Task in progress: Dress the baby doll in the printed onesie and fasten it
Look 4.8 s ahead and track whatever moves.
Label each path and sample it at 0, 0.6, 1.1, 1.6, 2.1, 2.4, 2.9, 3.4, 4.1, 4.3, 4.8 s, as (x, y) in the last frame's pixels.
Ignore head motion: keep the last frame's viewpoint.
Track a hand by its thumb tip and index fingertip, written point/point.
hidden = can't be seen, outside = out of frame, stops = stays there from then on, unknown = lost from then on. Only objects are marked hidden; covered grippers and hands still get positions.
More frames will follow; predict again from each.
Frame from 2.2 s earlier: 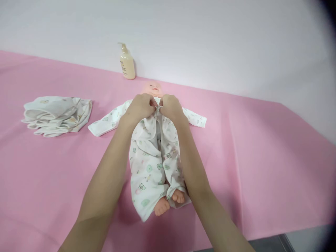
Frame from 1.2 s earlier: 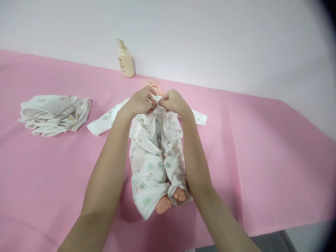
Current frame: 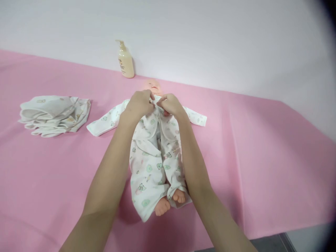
white printed baby shirt: (156, 116) (154, 109) (155, 118) (154, 118) (155, 118) (155, 118) (156, 117) (155, 120) (165, 141) (165, 141) (152, 122)
left hand: (151, 107)/(154, 103) (156, 121)/(160, 124) (158, 121)/(160, 121) (156, 121)/(160, 113) (154, 122)/(161, 115) (155, 121)/(162, 114) (157, 122)/(161, 115) (158, 120)/(161, 113) (191, 97)/(155, 113) (171, 84)/(160, 93) (153, 100)/(153, 102)
right hand: (160, 105)/(160, 105) (162, 120)/(165, 123) (166, 119)/(162, 119) (164, 119)/(161, 122) (159, 122)/(160, 122) (156, 124)/(159, 123) (156, 124)/(160, 123) (160, 120)/(161, 119) outside/(308, 103) (294, 69)/(268, 86) (152, 98)/(152, 100)

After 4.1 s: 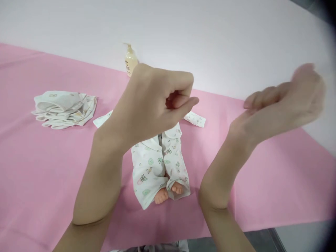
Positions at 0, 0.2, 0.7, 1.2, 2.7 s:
white printed baby shirt: (169, 132) (169, 132) (155, 121) (155, 118) (158, 116)
left hand: (191, 98)/(163, 108) (175, 86)/(166, 93) (156, 100)/(156, 102) (155, 97)/(157, 98) (160, 97)/(161, 97)
right hand: (304, 69)/(281, 106) (273, 80)/(254, 92) (156, 99)/(156, 100) (159, 97)/(158, 97) (165, 99)/(162, 95)

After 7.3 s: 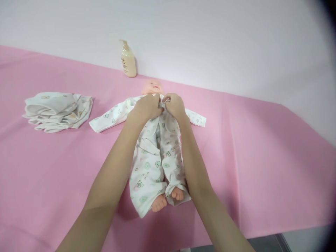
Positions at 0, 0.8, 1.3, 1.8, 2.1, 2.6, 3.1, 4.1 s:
white printed baby shirt: (158, 115) (125, 113) (125, 120) stops
white printed baby pants: (155, 167) (155, 167) (155, 167) (155, 159) (157, 158) (161, 169) (163, 194) (159, 218)
left hand: (159, 109)/(160, 103) (113, 98)/(107, 95) (130, 108)/(132, 102) (160, 111)/(162, 104) (161, 114)/(162, 108) (161, 135)/(159, 132) (159, 162)/(156, 151) (163, 205)/(155, 174)
right hand: (168, 103)/(162, 101) (195, 112)/(192, 111) (197, 117)/(194, 114) (169, 102)/(164, 100) (166, 108)/(161, 108) (172, 131)/(167, 132) (166, 156)/(171, 150) (171, 184)/(171, 172)

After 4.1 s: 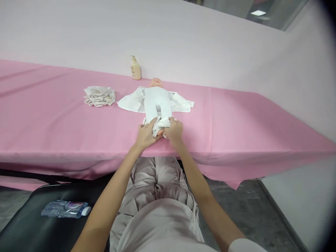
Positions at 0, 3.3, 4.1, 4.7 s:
white printed baby pants: (161, 125) (195, 195) (182, 187) (179, 184)
left hand: (163, 134)/(158, 119) (136, 172)/(139, 175) (169, 179)/(168, 177) (174, 187)/(180, 179)
right hand: (167, 126)/(167, 122) (226, 179)/(239, 192) (191, 174)/(190, 175) (182, 187)/(182, 175)

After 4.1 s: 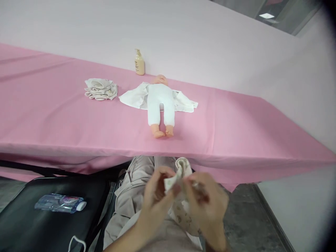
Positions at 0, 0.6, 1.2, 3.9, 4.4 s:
white printed baby pants: (182, 189) (178, 185) (183, 186) (222, 174) (175, 179)
left hand: (171, 182)/(170, 179) (177, 191)/(184, 183) (169, 180)/(176, 176) (168, 178)/(167, 173) (177, 188)/(174, 167)
right hand: (195, 178)/(193, 179) (184, 191)/(186, 180) (194, 185)/(197, 178) (270, 159)/(281, 154) (181, 192)/(173, 190)

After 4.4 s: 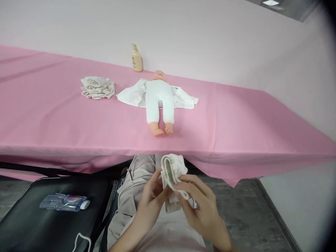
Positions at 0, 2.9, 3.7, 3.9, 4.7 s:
white printed baby pants: (174, 178) (83, 110) (88, 112) (82, 110) (82, 110)
left hand: (177, 187)/(173, 166) (96, 94)/(87, 95) (105, 110)/(99, 102) unknown
right hand: (180, 192)/(173, 190) (146, 179)/(144, 178) (145, 182)/(144, 179) (153, 131)/(150, 134) (140, 88)/(139, 87)

